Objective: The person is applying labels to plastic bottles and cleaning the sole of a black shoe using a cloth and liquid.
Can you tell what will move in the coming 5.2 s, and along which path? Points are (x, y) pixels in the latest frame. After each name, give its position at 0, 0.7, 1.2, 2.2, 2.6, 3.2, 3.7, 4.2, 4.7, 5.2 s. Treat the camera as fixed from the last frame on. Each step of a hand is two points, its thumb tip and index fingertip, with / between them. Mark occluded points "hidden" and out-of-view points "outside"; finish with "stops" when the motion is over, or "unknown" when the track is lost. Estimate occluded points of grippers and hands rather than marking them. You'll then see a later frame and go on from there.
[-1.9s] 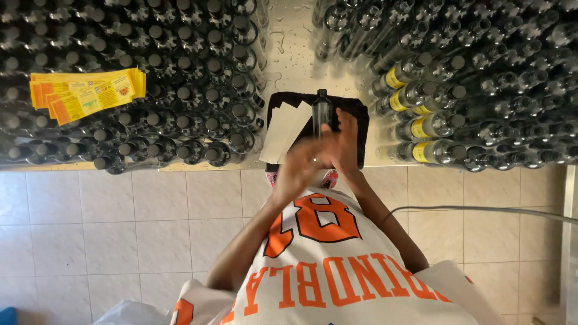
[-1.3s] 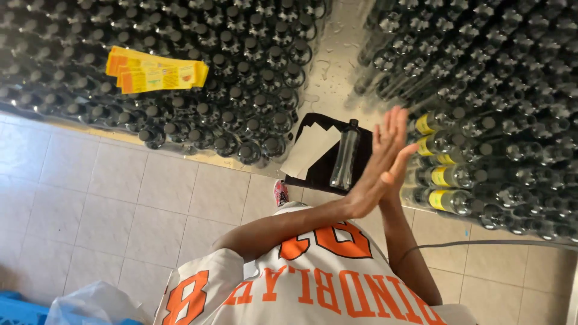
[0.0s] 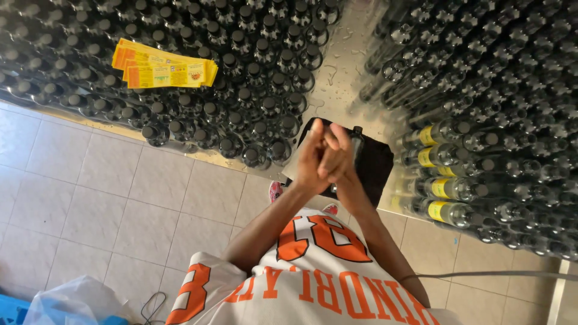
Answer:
yellow and orange label: (166, 75) (166, 75) (166, 75) (170, 78) (166, 65) (344, 148) (369, 164) (375, 171) (343, 149) (368, 163)
white label backing strip: hidden hidden hidden hidden hidden hidden hidden hidden (380, 178) (393, 187)
left hand: (310, 125)/(339, 147) (400, 212)/(424, 152) (377, 141)/(373, 104) (193, 87)/(189, 72) (194, 76)/(186, 78) (330, 143)/(327, 131) (351, 160)/(352, 155) (363, 171)/(362, 162) (337, 138)/(331, 124) (361, 157)/(361, 141)
right hand: (333, 161)/(345, 128) (473, 167)/(463, 105) (383, 177)/(358, 159) (348, 178)/(341, 165) (349, 177)/(343, 166) (338, 163)/(361, 134) (354, 170)/(374, 144) (374, 170)/(378, 163) (365, 192)/(364, 186) (394, 172)/(395, 168)

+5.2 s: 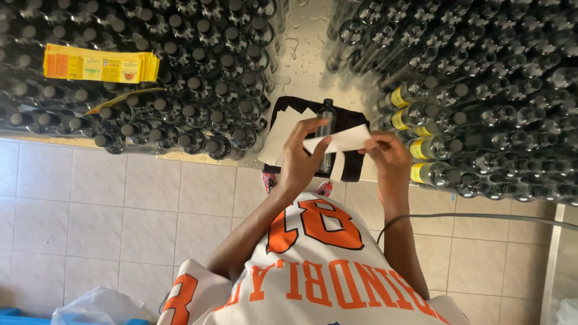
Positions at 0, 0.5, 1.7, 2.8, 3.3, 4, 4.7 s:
yellow and orange label: (338, 140) (365, 142) (357, 134) (301, 138) (323, 129) (336, 137) (338, 136)
white label backing strip: (338, 166) hidden (279, 146) (317, 123) stops
left hand: (330, 135)/(327, 118) (340, 152)/(343, 139) (276, 157)/(255, 155) (292, 144)/(291, 145) (313, 134)/(312, 134) (328, 138)/(322, 143) (330, 137)/(324, 146)
right hand: (368, 144)/(370, 140) (336, 152)/(337, 147) (374, 139)/(375, 135) (332, 149)/(339, 146) (336, 146)/(345, 136) (344, 142)/(347, 141) (346, 138)/(348, 140)

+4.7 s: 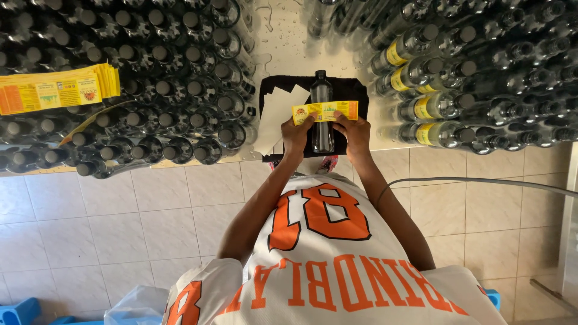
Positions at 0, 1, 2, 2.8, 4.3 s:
clear plastic bottle with black cap: (322, 110) (322, 110) (322, 110) (322, 110) (348, 85)
yellow and orange label: (325, 112) (325, 112) (324, 112) (313, 111) (343, 100)
left hand: (318, 114)/(313, 124) (319, 113)/(312, 122) (317, 113)/(310, 120) (309, 107)/(304, 113) (340, 127)/(336, 96)
right hand: (336, 112)/(339, 113) (336, 112)/(339, 113) (331, 111)/(335, 112) (318, 115)/(328, 113) (329, 125)/(334, 108)

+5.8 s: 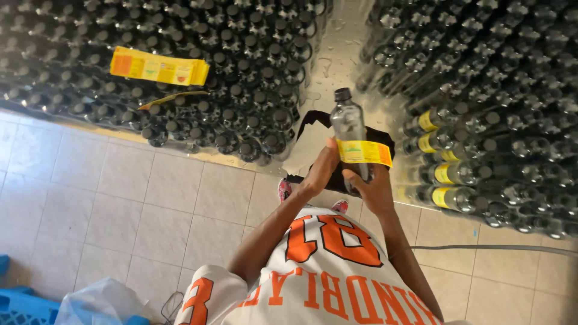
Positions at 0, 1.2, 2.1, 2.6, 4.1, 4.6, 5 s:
yellow and orange label: (363, 153) (348, 146) (357, 155) (352, 154) (352, 154) (357, 153) (360, 153)
left hand: (329, 132)/(353, 130) (367, 145)/(347, 126) (360, 155)/(344, 124) (351, 156)/(343, 133) (359, 148)/(358, 137) (371, 159)/(364, 138) (376, 160)/(365, 141)
right hand: (344, 178)/(358, 156) (339, 174)/(360, 153) (372, 152)/(375, 159) (375, 156)/(370, 151) (339, 186)/(365, 162) (344, 185)/(371, 162) (349, 185)/(377, 163)

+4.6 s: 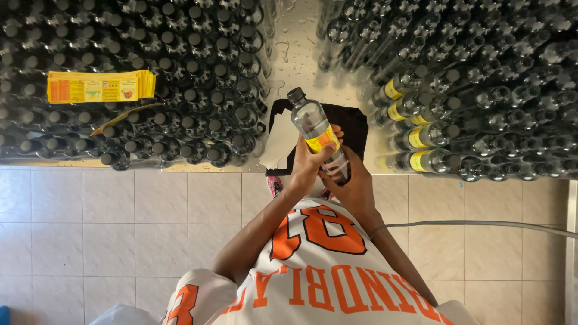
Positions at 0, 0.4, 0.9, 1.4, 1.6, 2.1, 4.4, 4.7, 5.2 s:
clear plastic bottle with black cap: (319, 135) (321, 136) (325, 144) (374, 161) (389, 150) (399, 134) (422, 142) stops
yellow and orange label: (322, 142) (325, 141) (326, 152) (360, 150) (373, 149) (388, 136) (411, 144) stops
clear plastic bottle with black cap: hidden hidden hidden hidden hidden hidden (376, 138) (357, 149) (334, 147)
left hand: (336, 145)/(327, 125) (342, 146)/(329, 127) (349, 164)/(334, 138) (377, 172)/(385, 144) (390, 170)/(386, 127) (334, 181)/(329, 157) (262, 305)/(273, 282) (334, 268)/(338, 250) (302, 120)/(322, 114)
right hand: (317, 176)/(340, 147) (323, 174)/(346, 147) (327, 183)/(355, 146) (386, 163)/(396, 154) (393, 153)/(404, 145) (402, 130)/(413, 123) (369, 112)/(390, 100) (352, 124)/(369, 111) (307, 183)/(304, 156)

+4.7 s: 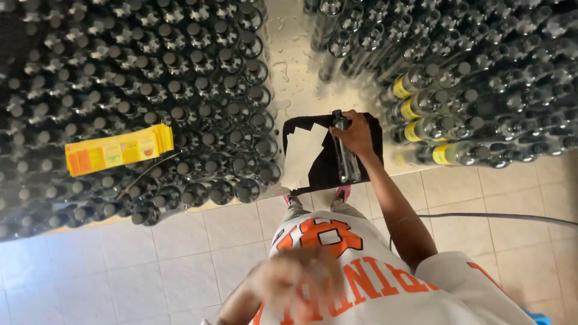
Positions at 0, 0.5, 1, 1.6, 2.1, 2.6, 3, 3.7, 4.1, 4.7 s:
clear plastic bottle with black cap: (344, 147) (320, 151) stops
yellow and orange label: (146, 172) (146, 172) (146, 172) (146, 172) (146, 172) (146, 172) (146, 172) (146, 172) (126, 170) (210, 180)
left hand: (316, 291)/(319, 270) (273, 141)/(292, 129) (264, 179)/(274, 133) (294, 165)/(294, 145) (309, 187)/(302, 166) (313, 197)/(302, 168) (311, 197)/(301, 167) (215, 191)/(222, 185) (111, 195)/(95, 182) (169, 188)/(160, 196)
right hand: (330, 126)/(344, 110) (290, 200)/(282, 175) (286, 161)/(272, 143) (339, 155)/(338, 134) (326, 184)/(330, 157) (335, 192)/(332, 160) (344, 191)/(337, 176) (352, 187)/(345, 185) (350, 188)/(343, 181) (304, 171)/(294, 160)

